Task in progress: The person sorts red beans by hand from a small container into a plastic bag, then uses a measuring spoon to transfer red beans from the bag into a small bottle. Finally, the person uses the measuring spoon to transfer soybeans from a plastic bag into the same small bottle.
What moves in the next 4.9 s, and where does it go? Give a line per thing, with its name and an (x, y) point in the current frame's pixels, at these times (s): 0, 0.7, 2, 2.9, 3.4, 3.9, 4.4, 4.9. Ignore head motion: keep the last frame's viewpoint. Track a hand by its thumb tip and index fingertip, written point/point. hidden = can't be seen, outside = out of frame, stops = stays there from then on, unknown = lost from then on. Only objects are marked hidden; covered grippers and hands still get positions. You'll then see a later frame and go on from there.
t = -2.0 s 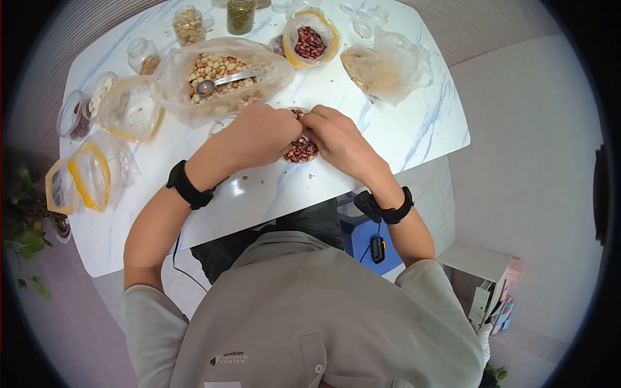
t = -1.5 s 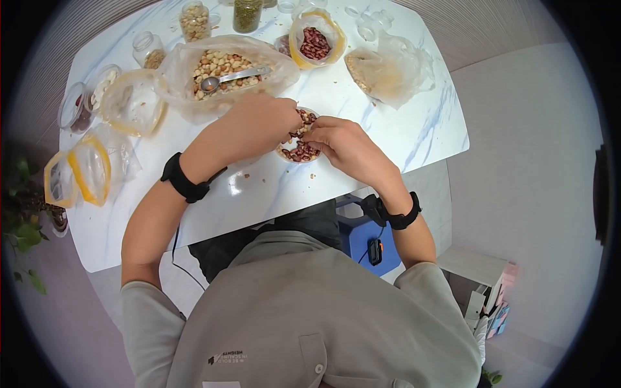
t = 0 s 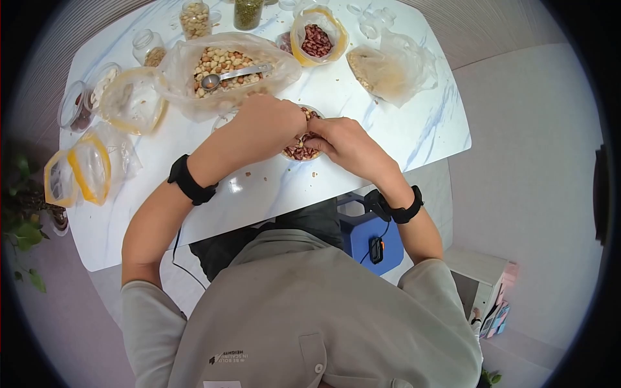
left hand: (289, 138)/(287, 135) (314, 118)/(312, 114) (302, 125)/(297, 119) (307, 101)/(312, 96) (276, 108)/(276, 108) (270, 122)/(273, 118) stops
right hand: (311, 141)/(306, 132) (329, 109)/(319, 116) (316, 129)/(316, 128) (334, 98)/(307, 103) (358, 19)/(350, 19) (311, 89)/(309, 83) (328, 47)/(323, 42) (300, 124)/(293, 116)

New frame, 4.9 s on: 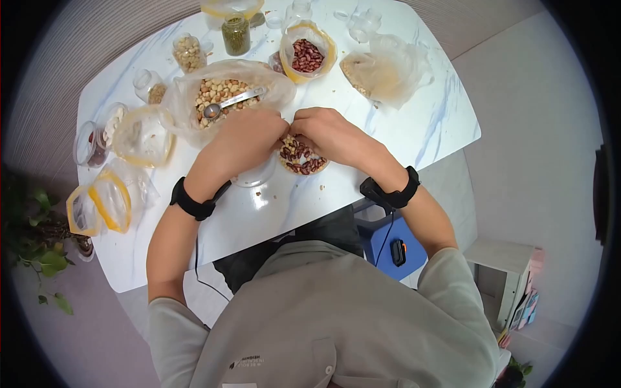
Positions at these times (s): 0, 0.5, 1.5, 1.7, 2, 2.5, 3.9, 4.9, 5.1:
handful of red beans: hidden hidden hidden hidden hidden (342, 124) (323, 127) hidden hidden
left hand: (275, 143)/(276, 137) (275, 137)/(275, 135) (285, 144)/(283, 141) (283, 141)/(284, 139) (286, 133)/(287, 130) (291, 140)/(293, 134) (309, 109)/(308, 104) (281, 156)/(284, 147) (295, 164)/(295, 150)
right hand: (302, 140)/(293, 133) (309, 134)/(300, 127) (306, 144)/(306, 141) (307, 145)/(305, 143) (312, 144)/(309, 143) (336, 112)/(323, 111) (321, 101)/(309, 117) (334, 85)/(326, 74) (327, 146)/(317, 133)

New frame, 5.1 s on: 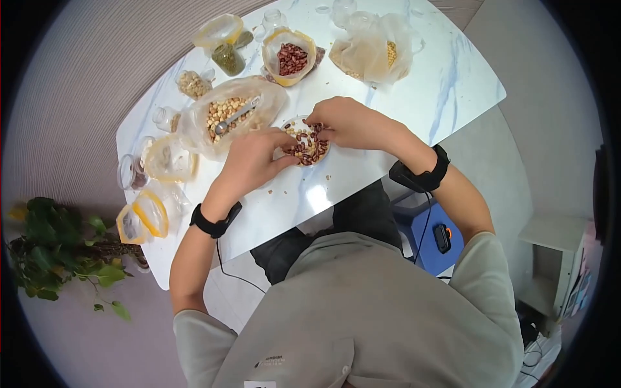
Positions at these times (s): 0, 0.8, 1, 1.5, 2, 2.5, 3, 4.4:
left hand: (293, 159)/(291, 147) (278, 147)/(284, 143) (280, 150)/(282, 148) (285, 155)/(286, 148) (287, 149)/(287, 144) (287, 146)/(290, 141) (289, 122)/(289, 116) (294, 150)/(295, 146)
right hand: (323, 137)/(312, 127) (307, 143)/(300, 137) (300, 149)/(296, 143) (306, 139)/(293, 136) (311, 125)/(302, 128) (298, 138)/(298, 133) (305, 106)/(297, 115) (309, 129)/(310, 127)

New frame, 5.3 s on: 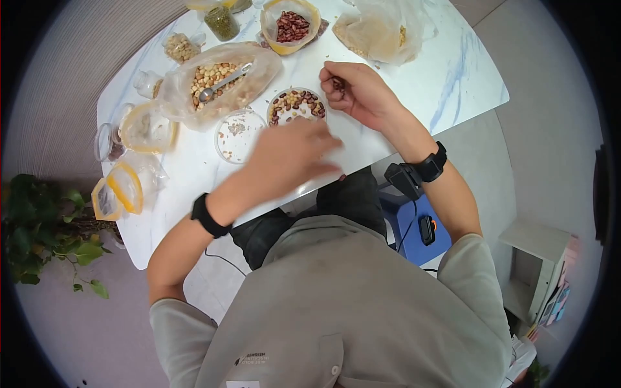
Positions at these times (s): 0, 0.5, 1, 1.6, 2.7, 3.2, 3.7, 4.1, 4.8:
handful of red beans: (338, 84) hidden hidden hidden hidden (310, 99) hidden hidden hidden
left hand: (334, 168)/(334, 149) (322, 163)/(319, 159) (285, 131)/(288, 122) (285, 127)/(287, 125) (271, 114)/(271, 107) (286, 88)/(287, 81) (256, 117)/(256, 111) (266, 122)/(265, 116) (268, 124)/(267, 120)
right hand: (327, 65)/(322, 80) (322, 90)/(317, 100) (315, 119)/(311, 116) (306, 123)/(303, 120) (291, 112)/(287, 116) (315, 72)/(285, 85) (301, 3)/(296, 0) (290, 103)/(284, 100) (286, 109)/(281, 106)

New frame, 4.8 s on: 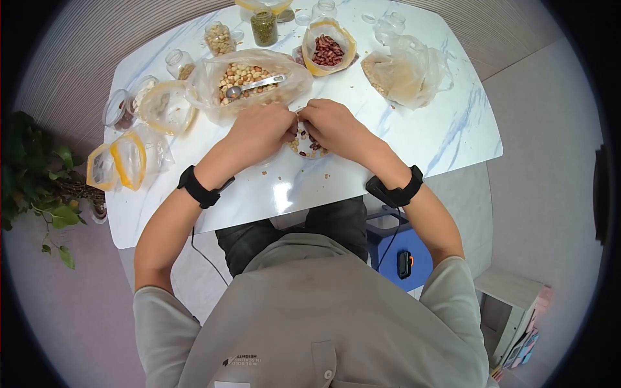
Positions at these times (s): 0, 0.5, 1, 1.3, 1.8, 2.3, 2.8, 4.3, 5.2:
left hand: (288, 136)/(287, 132) (283, 135)/(283, 131) (285, 136)/(284, 132) (285, 137)/(282, 133) (288, 128)/(289, 122) (295, 125)/(294, 120) (293, 132)/(294, 128) (289, 128)/(288, 124) (295, 106)/(296, 98)
right hand: (307, 126)/(303, 122) (292, 132)/(294, 128) (317, 109)/(317, 114) (334, 95)/(327, 101) (313, 137)/(314, 135) (320, 122)/(320, 128) (306, 124)/(301, 119) (310, 124)/(305, 126) (318, 98)/(309, 106)

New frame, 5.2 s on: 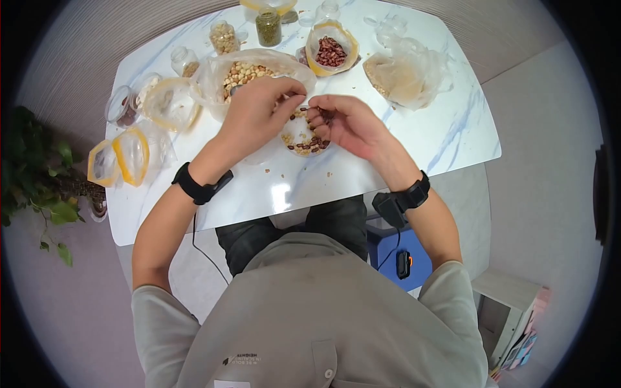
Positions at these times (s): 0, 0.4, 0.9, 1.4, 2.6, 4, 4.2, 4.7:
handful of red beans: (326, 115) (337, 99) hidden hidden hidden hidden hidden hidden
left hand: (299, 104)/(301, 97) (314, 117)/(316, 107) (290, 161)/(295, 153) (292, 163)/(297, 157) (283, 145)/(285, 140) (293, 152)/(297, 148) stops
right hand: (321, 97)/(313, 105) (343, 79)/(322, 81) (337, 72)/(325, 64) (317, 138)/(299, 127) (325, 135)/(316, 128) (317, 135)/(311, 130) (314, 129)/(310, 124) (337, 108)/(326, 113)

